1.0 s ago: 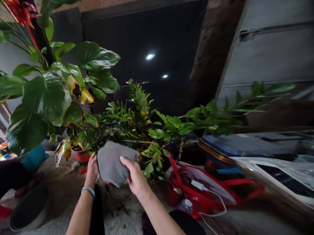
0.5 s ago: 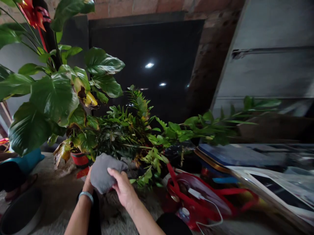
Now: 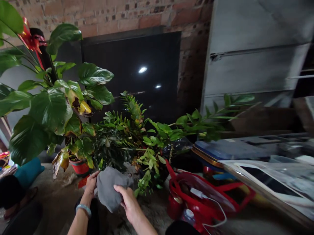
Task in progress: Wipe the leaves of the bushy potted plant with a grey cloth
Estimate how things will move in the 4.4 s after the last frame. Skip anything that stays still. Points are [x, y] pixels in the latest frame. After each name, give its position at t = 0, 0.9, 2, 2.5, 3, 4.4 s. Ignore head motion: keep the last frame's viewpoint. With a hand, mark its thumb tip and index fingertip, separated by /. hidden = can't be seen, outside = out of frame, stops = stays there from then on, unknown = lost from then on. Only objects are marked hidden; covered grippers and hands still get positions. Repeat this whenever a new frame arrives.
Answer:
grey cloth: [113, 187] [118, 202] [135, 172] [131, 158] [123, 154] [123, 171]
left hand: [101, 176]/[100, 173] [118, 206]/[113, 196] [135, 172]/[129, 168] [132, 157]/[126, 150] [121, 156]/[119, 153] [122, 167]/[122, 164]
right hand: [118, 187]/[121, 191] [125, 220]/[123, 209] unknown

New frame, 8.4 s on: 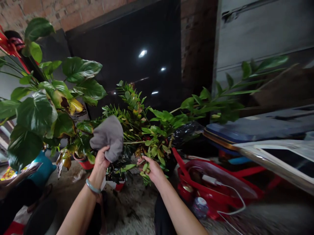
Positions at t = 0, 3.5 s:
grey cloth: [108, 138] [120, 157]
left hand: [110, 152]/[108, 146] [114, 164]/[113, 155]

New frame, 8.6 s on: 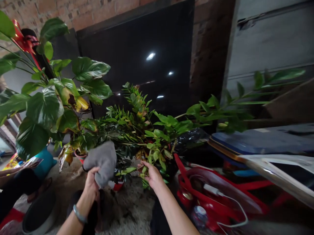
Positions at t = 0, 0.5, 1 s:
grey cloth: [102, 162] [98, 149] hidden
left hand: [101, 170]/[101, 163] [97, 161]/[97, 157] unknown

